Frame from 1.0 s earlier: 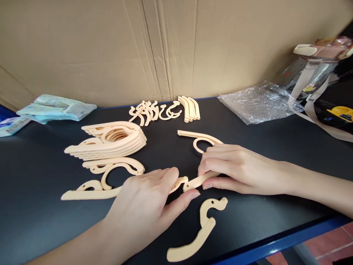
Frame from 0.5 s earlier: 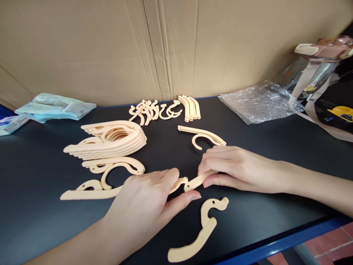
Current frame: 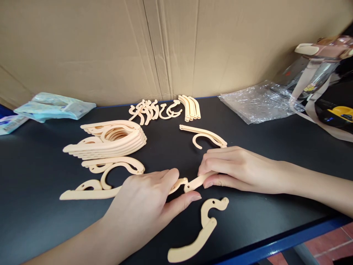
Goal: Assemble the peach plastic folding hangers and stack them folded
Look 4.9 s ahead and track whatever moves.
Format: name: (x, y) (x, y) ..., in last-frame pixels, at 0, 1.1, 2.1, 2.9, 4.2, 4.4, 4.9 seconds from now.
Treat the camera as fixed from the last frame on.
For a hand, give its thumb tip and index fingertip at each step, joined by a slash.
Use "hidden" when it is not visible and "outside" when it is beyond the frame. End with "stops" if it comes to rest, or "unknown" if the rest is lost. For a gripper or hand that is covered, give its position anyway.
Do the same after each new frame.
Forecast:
peach folding hanger body with hook: (222, 150) (224, 150) (220, 163) (237, 160) (221, 161) (216, 160) (209, 164)
peach hinged hanger arm extension: (177, 185) (180, 190) (185, 253) (155, 179) (191, 165) (195, 164) hidden
left hand: (202, 192)/(168, 199) (195, 188)/(169, 200) (191, 223)/(154, 257) (166, 189)/(183, 187) (186, 208)/(215, 193) (173, 194)/(209, 184) (181, 188)/(203, 173)
right hand: (205, 183)/(207, 184) (205, 183)/(206, 184) (208, 184)/(214, 169) (214, 173)/(237, 163) (204, 176)/(199, 154) (207, 185)/(198, 155) (203, 181)/(205, 169)

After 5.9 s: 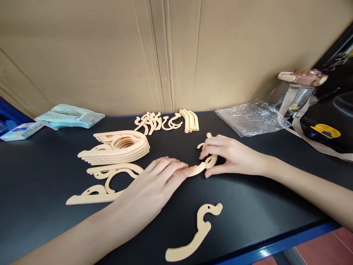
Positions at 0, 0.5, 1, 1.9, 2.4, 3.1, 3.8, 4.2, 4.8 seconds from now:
peach folding hanger body with hook: (206, 165) (198, 170) (188, 174) (185, 184) (225, 207) (224, 174) (223, 175) (222, 175) (222, 172)
peach hinged hanger arm extension: hidden (196, 145) (191, 148) (175, 152) (203, 171) (197, 169) (196, 171) (193, 169) (188, 168)
left hand: (162, 180)/(195, 170) (182, 189)/(200, 171) (188, 195)/(192, 173) (187, 189)/(182, 163) (191, 207)/(207, 177) (181, 178)/(185, 180) (181, 180)/(187, 175) (180, 176)/(184, 173) (183, 186)/(194, 175)
right hand: (205, 178)/(203, 162) (205, 167)/(204, 158) (204, 164)/(207, 167) (204, 191)/(204, 190) (197, 174)/(194, 159) (199, 175)/(195, 165) (195, 175)/(193, 172) (196, 168)/(192, 171) (207, 154)/(201, 151)

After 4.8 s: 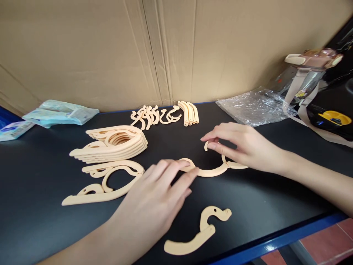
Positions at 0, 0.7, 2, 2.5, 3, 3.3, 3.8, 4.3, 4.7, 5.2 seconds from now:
peach folding hanger body with hook: (225, 166) (198, 181) (174, 167) (171, 164) (163, 162) (155, 160) (148, 161) (147, 160) (148, 161) (151, 160)
peach hinged hanger arm extension: (189, 163) (181, 149) (174, 138) (179, 137) (179, 137) (177, 142) (176, 144) (174, 140) (171, 138) (169, 134)
peach hinged hanger arm extension: (203, 233) (203, 233) (203, 233) (203, 233) (228, 210) (218, 188) (219, 182) (215, 172) (205, 180) (205, 188)
left hand: (184, 182)/(194, 170) (187, 182)/(184, 159) (187, 183)/(185, 161) (188, 180)/(179, 161) (185, 188)/(200, 177) (188, 186)/(187, 178) (183, 187)/(188, 190) (188, 189)/(190, 191) (189, 185)/(184, 196) (192, 186)/(185, 201)
right hand: (208, 147)/(202, 145) (204, 163)/(196, 159) (205, 196)/(199, 185) (211, 238)/(211, 207) (216, 195)/(218, 204) (216, 180)/(220, 187) (218, 187)/(224, 189) (209, 178)/(217, 184) (205, 184)/(211, 192) (207, 190)/(212, 195)

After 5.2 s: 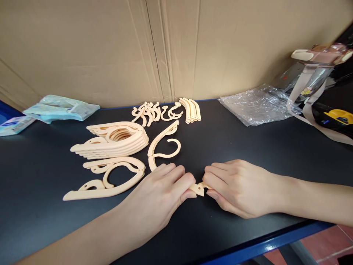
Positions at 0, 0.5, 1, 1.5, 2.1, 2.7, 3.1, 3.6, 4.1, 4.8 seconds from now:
peach folding hanger body with hook: (152, 157) (154, 156) (155, 157) (167, 158) (168, 158) (171, 157) (173, 155) (179, 155) (176, 161) (206, 184)
peach hinged hanger arm extension: (170, 131) (169, 130) (169, 130) (171, 130) (173, 131) (172, 129) (172, 128) (174, 128) (174, 131) (182, 160)
peach hinged hanger arm extension: (207, 185) (211, 193) (215, 194) (226, 204) (229, 202) (228, 197) (207, 181) (207, 195) (202, 173) (197, 151)
left hand: (193, 184)/(186, 198) (190, 185)/(192, 189) (192, 190)/(194, 193) (191, 203)/(199, 212) (198, 214)/(217, 212) (200, 213)/(211, 208) (205, 215)/(212, 211) (194, 214)/(206, 228) (161, 165)/(176, 162) (171, 167)/(177, 156)
right hand: (209, 187)/(214, 193) (210, 199)/(213, 198) (204, 205)/(215, 193) (208, 208)/(186, 170) (218, 181)/(207, 160) (226, 210)/(208, 177) (215, 213)/(201, 178) (209, 226)/(182, 177) (214, 189)/(183, 169) (210, 153)/(195, 139)

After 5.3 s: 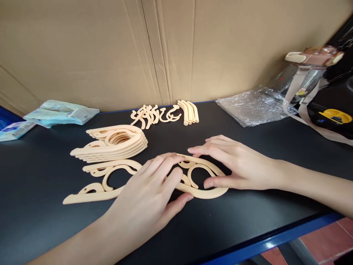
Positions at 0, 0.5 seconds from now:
left hand: (187, 187)/(183, 180) (190, 194)/(190, 164)
right hand: (204, 185)/(188, 154) (207, 203)/(185, 141)

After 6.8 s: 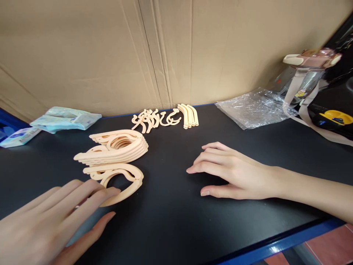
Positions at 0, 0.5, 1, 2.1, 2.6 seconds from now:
right hand: (201, 195)/(189, 175) (202, 195)/(190, 177) (202, 195)/(190, 177) (186, 143)/(184, 137) (165, 123)/(168, 124)

